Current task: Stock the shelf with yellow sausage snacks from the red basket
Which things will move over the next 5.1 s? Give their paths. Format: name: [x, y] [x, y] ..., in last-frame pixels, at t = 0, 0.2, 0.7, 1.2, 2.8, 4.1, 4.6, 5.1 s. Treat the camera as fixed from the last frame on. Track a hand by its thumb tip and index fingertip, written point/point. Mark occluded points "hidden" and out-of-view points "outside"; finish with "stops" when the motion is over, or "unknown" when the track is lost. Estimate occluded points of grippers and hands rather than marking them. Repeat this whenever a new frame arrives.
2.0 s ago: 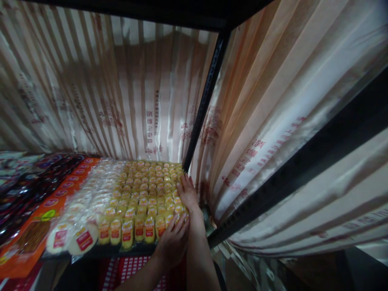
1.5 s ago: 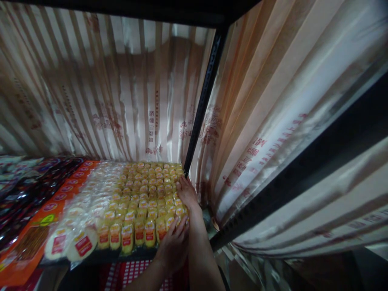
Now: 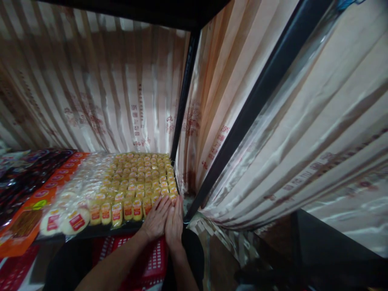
right hand: [173, 209]/[179, 198] [175, 202]/[179, 193] [175, 200]/[177, 191] [180, 191]/[179, 184] [178, 178]/[175, 178] [177, 178]/[176, 179] unknown

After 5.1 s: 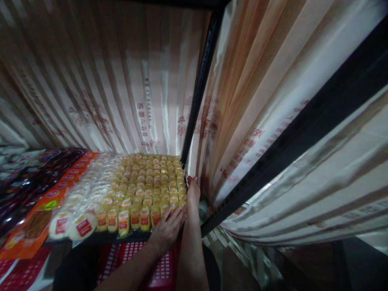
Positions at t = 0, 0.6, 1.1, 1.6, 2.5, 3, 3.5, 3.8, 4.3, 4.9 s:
left hand: [178, 228]/[185, 219] [181, 229]/[185, 218] [179, 229]/[184, 216] [179, 229]/[184, 216] [170, 250]/[175, 234] [159, 244]/[167, 228] [154, 212]/[159, 197] [166, 182]/[165, 172] [170, 179]/[168, 172] [170, 174]/[167, 170]
right hand: [189, 175]/[188, 176] [185, 219]/[188, 208] [184, 220]/[190, 208] [185, 215]/[189, 204] [186, 216]/[190, 204] [176, 215]/[191, 202] [166, 210]/[187, 197] stops

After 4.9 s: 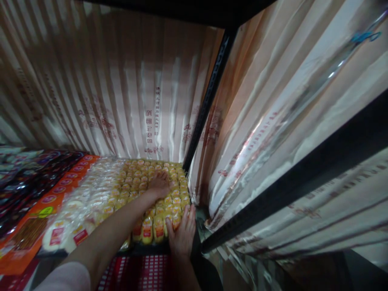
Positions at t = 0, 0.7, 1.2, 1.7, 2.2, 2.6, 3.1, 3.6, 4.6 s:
left hand: [172, 183]/[168, 178] [179, 182]/[176, 175] [167, 180]/[162, 174] [173, 175]/[170, 171] [165, 173]/[161, 168] [159, 172]/[157, 169] [152, 173]/[149, 167] [151, 172]/[150, 168] [154, 164]/[153, 161]

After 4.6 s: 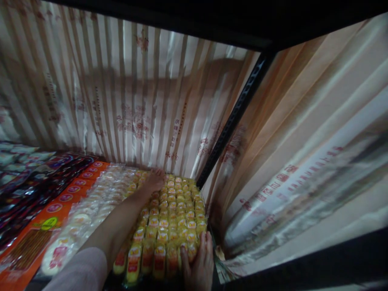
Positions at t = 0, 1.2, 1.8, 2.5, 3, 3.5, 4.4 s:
left hand: [166, 178]/[165, 174] [181, 180]/[178, 176] [164, 174]/[163, 173] [147, 176]/[148, 176] [158, 180]/[158, 179] [161, 180]/[159, 180] [180, 184]/[177, 180]

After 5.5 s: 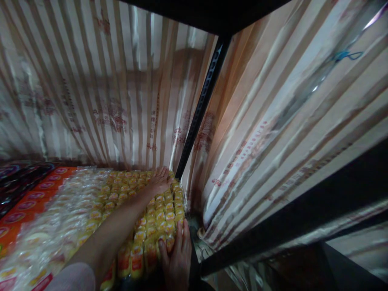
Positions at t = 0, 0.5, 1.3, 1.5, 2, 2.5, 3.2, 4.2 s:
left hand: [172, 179]/[168, 172] [159, 176]/[155, 170] [145, 180]/[143, 172] [135, 183]/[133, 175] [125, 187]/[124, 179] [138, 187]/[138, 177] [144, 195]/[148, 182] [167, 198]/[166, 188]
right hand: [161, 241]/[180, 223] [161, 241]/[180, 222] [161, 241]/[181, 220] [160, 242]/[179, 221] [160, 243]/[183, 222] [170, 241]/[186, 223] [145, 184]/[152, 179] unknown

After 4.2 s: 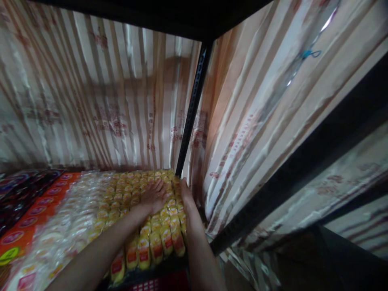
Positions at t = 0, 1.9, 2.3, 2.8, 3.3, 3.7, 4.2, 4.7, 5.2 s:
left hand: [168, 194]/[167, 186] [175, 196]/[175, 188] [176, 197]/[175, 189] [174, 196]/[174, 189] [173, 196]/[173, 190] [176, 193]/[175, 190] [186, 193]/[184, 189] [183, 195]/[179, 187] [182, 195]/[180, 187]

